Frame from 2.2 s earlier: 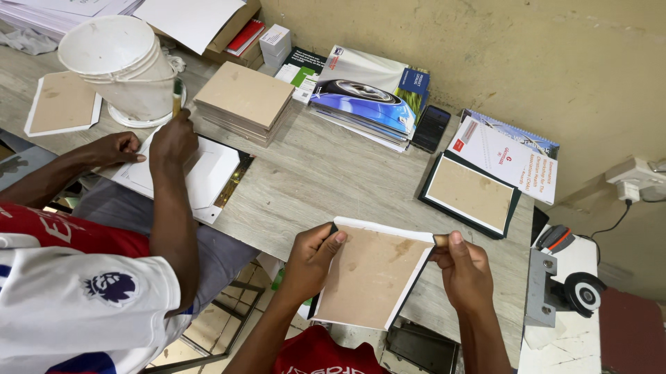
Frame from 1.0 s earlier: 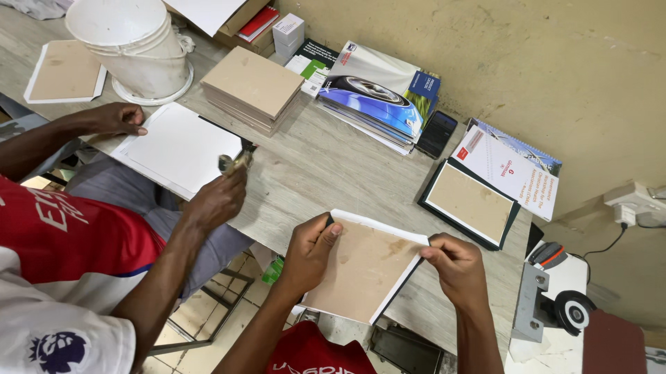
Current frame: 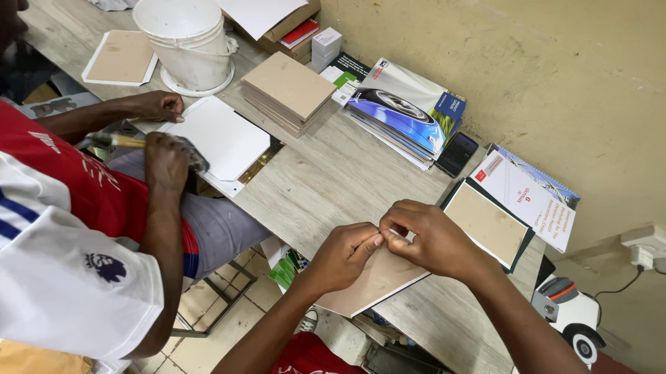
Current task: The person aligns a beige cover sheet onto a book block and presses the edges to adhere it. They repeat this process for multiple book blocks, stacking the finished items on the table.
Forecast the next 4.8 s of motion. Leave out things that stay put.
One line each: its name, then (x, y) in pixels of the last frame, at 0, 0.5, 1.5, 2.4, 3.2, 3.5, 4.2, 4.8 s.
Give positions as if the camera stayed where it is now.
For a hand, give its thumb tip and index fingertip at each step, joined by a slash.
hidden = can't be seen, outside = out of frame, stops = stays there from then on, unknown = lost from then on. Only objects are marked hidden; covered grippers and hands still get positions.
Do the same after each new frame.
beige board with dark-edged cover sheet: (373, 276) (370, 275) (367, 269) (364, 269) (375, 271) (376, 267) (384, 263) (384, 261)
left hand: (380, 234)/(373, 254) (369, 214)/(369, 240) (351, 214)/(335, 237) (357, 211)/(367, 217) (374, 215)/(379, 216) (372, 213)/(377, 213) (394, 231)/(386, 217) (396, 234)/(403, 221)
right hand: (379, 232)/(387, 238) (382, 236)/(375, 228) (403, 282)/(408, 303) (419, 253)/(411, 252) (422, 248)/(421, 244) (421, 239)/(419, 238) (404, 229)/(414, 230) (406, 234)/(413, 225)

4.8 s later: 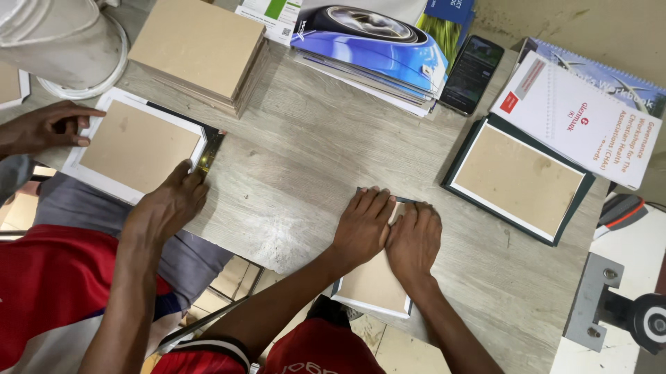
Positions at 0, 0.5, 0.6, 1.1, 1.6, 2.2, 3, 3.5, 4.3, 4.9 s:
beige board with dark-edged cover sheet: (378, 259) (378, 261) (375, 267) (374, 266) (373, 261) (375, 261) (373, 263) (371, 263) (376, 263) (378, 291)
left hand: (388, 221)/(395, 200) (395, 234)/(393, 202) (395, 238)/(386, 205) (390, 236)/(379, 209) (386, 232)/(372, 207) (386, 237)/(373, 224) (393, 227)/(377, 197) (399, 221)/(394, 206) (400, 235)/(383, 195) (401, 275)/(388, 238)
right hand: (402, 215)/(410, 203) (397, 228)/(404, 206) (397, 233)/(406, 212) (395, 234)/(390, 208) (394, 220)/(381, 198) (378, 210)/(351, 193) (412, 236)/(411, 211) (414, 218)/(411, 215) (396, 317)/(379, 335) (395, 331)/(386, 331)

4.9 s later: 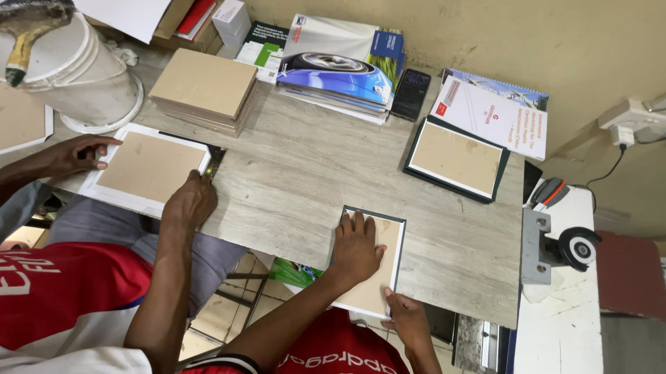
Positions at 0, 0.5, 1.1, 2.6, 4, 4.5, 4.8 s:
beige board with dark-edged cover sheet: (367, 262) (365, 271) (372, 248) (421, 291) (374, 247) (341, 242) (337, 243)
left hand: (384, 247)/(369, 218) (390, 264)/(382, 263) (335, 226)/(330, 242) (385, 233)/(365, 253) (341, 223)/(328, 242) (337, 211)/(316, 231) (349, 229)/(353, 234)
right hand: (386, 287)/(379, 297) (393, 272)/(413, 286) (427, 237)/(423, 262) (389, 252)/(406, 262) (431, 211)/(432, 241) (404, 212)/(399, 191) (343, 229)/(332, 213)

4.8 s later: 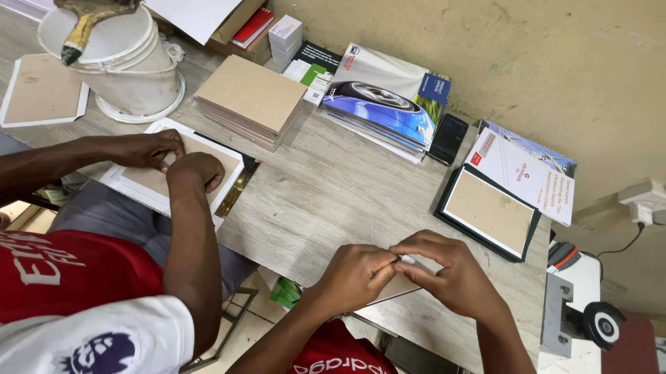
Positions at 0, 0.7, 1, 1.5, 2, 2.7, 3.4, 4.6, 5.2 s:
beige board with dark-edged cover sheet: (383, 283) (381, 279) (376, 293) (372, 299) (373, 282) (391, 281) (406, 303) (380, 293) (383, 298)
left hand: (393, 269)/(396, 274) (402, 258)/(385, 266) (399, 250)/(384, 266) (392, 249)/(377, 268) (370, 233)/(350, 256) (371, 233)/(345, 255) (391, 250)/(390, 266) (364, 230)/(346, 248) (365, 241)/(374, 244)
right hand: (396, 270)/(386, 252) (412, 258)/(411, 260) (399, 250)/(398, 249) (397, 259)/(391, 251) (428, 263)/(434, 237) (431, 291)/(425, 283) (447, 315)/(444, 326) (442, 275)/(435, 275) (431, 271)/(426, 268)

